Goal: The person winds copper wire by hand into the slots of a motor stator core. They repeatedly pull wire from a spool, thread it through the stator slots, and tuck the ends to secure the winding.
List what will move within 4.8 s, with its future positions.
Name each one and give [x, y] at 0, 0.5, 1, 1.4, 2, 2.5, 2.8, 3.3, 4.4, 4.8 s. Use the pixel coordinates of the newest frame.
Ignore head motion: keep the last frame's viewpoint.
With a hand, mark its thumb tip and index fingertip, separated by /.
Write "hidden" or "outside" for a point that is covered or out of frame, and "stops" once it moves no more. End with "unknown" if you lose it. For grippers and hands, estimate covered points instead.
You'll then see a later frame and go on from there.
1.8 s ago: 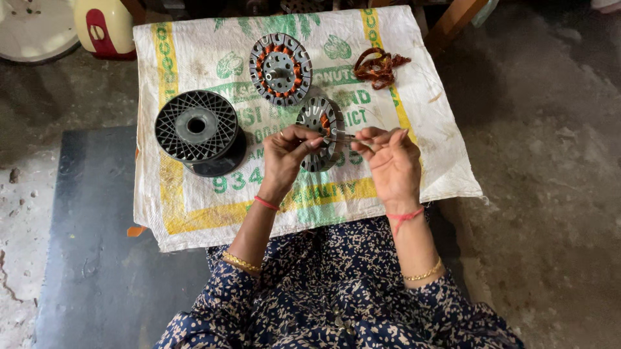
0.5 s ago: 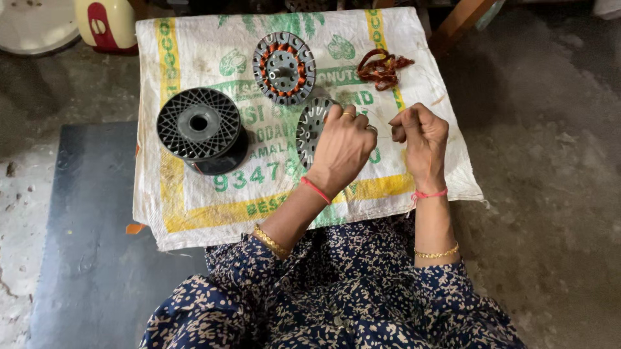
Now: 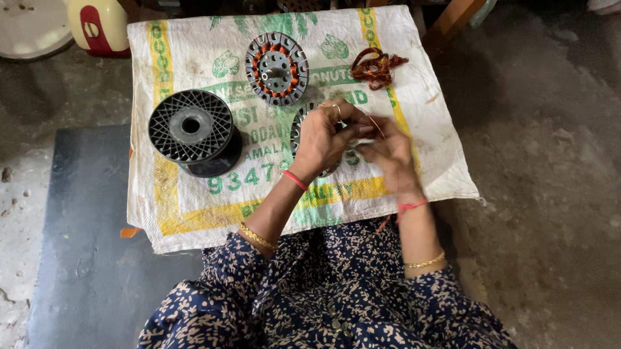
partly wound stator core: [315, 139] [318, 143] [317, 140] [310, 133] [309, 120] [304, 115] [301, 116] stops
thin copper wire strand: [374, 123] [329, 116] [318, 126] [300, 132] [303, 133] [298, 121] [296, 124] [299, 134] [296, 129] [305, 135]
left hand: [367, 129]/[362, 124] [323, 107]/[320, 109] [298, 112]/[296, 117] [284, 120]/[282, 126] [283, 126]/[281, 127] [278, 115]/[277, 116] [277, 119]/[276, 120] [279, 124]/[278, 126] [294, 127]/[292, 130] [303, 138]/[308, 133]
right hand: [359, 144]/[364, 115] [346, 131]/[346, 134] [346, 134]/[344, 135] [345, 132]/[345, 129] [322, 118]/[333, 98] [316, 111]/[319, 101] [314, 115]/[317, 107] [314, 123]/[327, 126] [328, 114]/[332, 111] [304, 143]/[305, 124]

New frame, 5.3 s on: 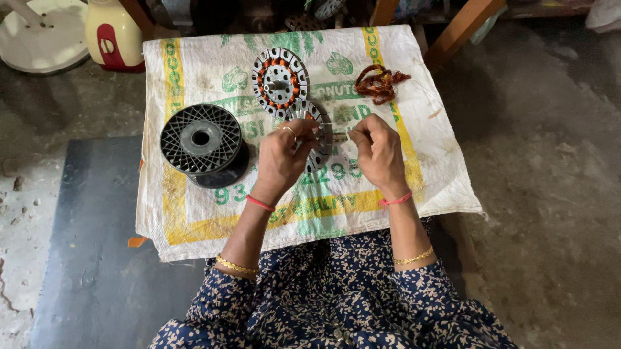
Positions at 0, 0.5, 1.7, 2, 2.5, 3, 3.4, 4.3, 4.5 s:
thin copper wire strand: [335, 134] [357, 130] [344, 128] [314, 124] [306, 124] [295, 134] [314, 136] [343, 131] [358, 130]
left hand: [314, 141]/[316, 126] [327, 136]/[328, 128] [344, 116]/[345, 119] [308, 97]/[311, 106] [293, 104]/[298, 110] [281, 115]/[285, 127] [312, 138]/[309, 136] [314, 135]/[317, 129] [317, 130]/[317, 121]
right hand: [353, 131]/[359, 135] [383, 130]/[385, 136] [342, 139]/[340, 135] [338, 134]/[339, 135] [339, 121]/[334, 127] [333, 134]/[330, 135] [323, 147]/[330, 143] [366, 129]/[372, 141] [386, 122]/[387, 132]

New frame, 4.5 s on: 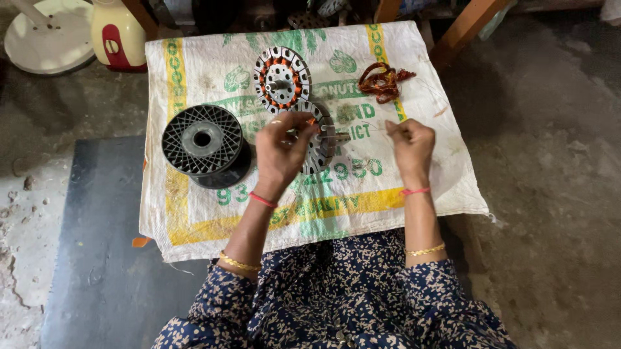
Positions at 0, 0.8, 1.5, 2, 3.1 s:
thin copper wire strand: [359, 130] [387, 149] [380, 146] [322, 107] [306, 129]
left hand: [317, 130]/[316, 121] [375, 131]/[380, 124] [370, 122]/[369, 119] [319, 91]/[319, 97] [291, 114]/[292, 117]
right hand: [387, 121]/[388, 131] [377, 138]/[370, 117] [353, 139]/[353, 137] [340, 128]/[339, 130] [328, 122]/[323, 121]

